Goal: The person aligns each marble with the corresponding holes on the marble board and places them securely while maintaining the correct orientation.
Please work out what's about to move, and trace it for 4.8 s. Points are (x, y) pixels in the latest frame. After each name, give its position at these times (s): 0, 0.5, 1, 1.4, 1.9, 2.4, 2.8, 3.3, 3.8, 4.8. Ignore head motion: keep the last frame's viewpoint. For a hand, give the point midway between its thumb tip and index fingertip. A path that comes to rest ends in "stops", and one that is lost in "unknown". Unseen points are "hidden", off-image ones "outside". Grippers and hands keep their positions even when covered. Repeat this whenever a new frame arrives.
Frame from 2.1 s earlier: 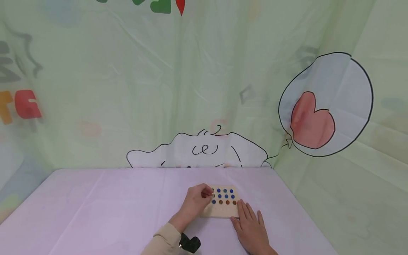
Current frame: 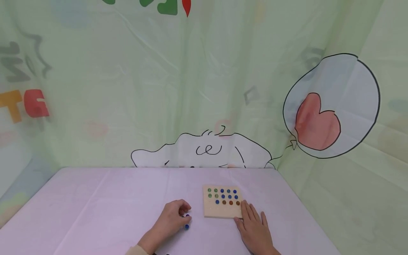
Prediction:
blue glass marble: (187, 216) (187, 216) (188, 213) (195, 207) (204, 202) (210, 200) stops
left hand: (201, 214) (200, 214) (201, 213) (208, 206) (214, 202) (219, 199) (221, 198) (220, 198) (218, 196) (205, 197)

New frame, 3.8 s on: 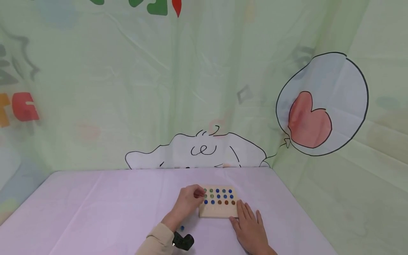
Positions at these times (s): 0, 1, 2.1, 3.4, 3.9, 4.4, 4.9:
blue glass marble: hidden (171, 228) (171, 228) (174, 227) (174, 226) (174, 224) (176, 220)
left hand: (214, 196) (200, 197) (185, 215) (186, 225) (187, 225) (187, 223) (188, 219)

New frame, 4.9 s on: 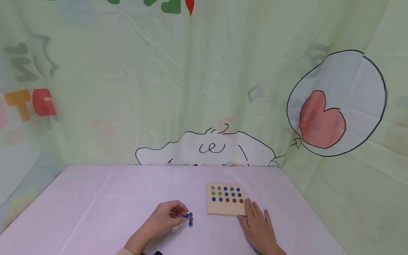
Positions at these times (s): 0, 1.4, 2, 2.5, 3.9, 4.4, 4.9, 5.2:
blue glass marble: (184, 216) (218, 204) (232, 204) (241, 204) (243, 206) stops
left hand: (196, 215) (229, 202) (243, 202) (251, 203) (253, 205) (254, 202) (246, 198) (239, 197)

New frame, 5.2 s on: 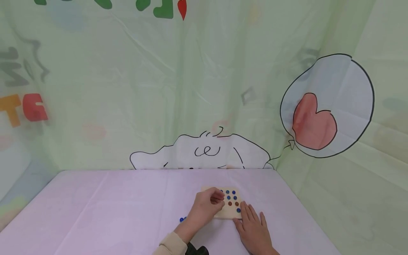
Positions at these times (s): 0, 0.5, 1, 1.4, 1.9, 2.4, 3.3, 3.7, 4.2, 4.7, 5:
blue glass marble: (182, 220) (182, 220) (182, 220) (182, 220) (182, 220) (182, 220) (181, 217) (182, 215) (184, 211) (189, 207) (195, 204)
left hand: (234, 199) (219, 196) (205, 194) (196, 197) (193, 204) (191, 213) (194, 214) (193, 212) (194, 209) (200, 206) (206, 203)

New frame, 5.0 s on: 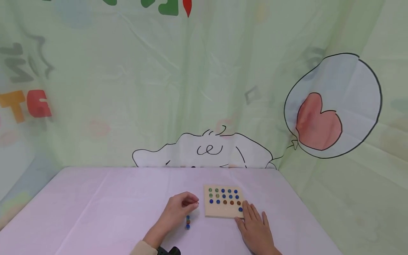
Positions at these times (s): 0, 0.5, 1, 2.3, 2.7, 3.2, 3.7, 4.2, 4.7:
blue glass marble: (197, 203) (206, 203) (212, 203) (231, 206) (233, 207) stops
left hand: (208, 202) (217, 201) (223, 201) (242, 204) (244, 205) (244, 207) (244, 207) (244, 206) (240, 201)

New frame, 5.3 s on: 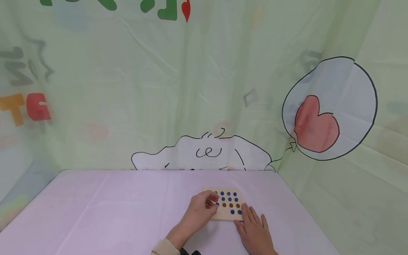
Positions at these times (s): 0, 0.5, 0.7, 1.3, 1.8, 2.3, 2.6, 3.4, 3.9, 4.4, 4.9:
light blue glass marble: (187, 220) (187, 220) (187, 220) (187, 220) (187, 220) (187, 219) (187, 219) (187, 217) (187, 215) (186, 211) (191, 207)
left hand: (227, 202) (217, 200) (212, 199) (200, 205) (195, 212) (198, 216) (199, 216) (199, 215) (199, 213) (198, 209) (203, 206)

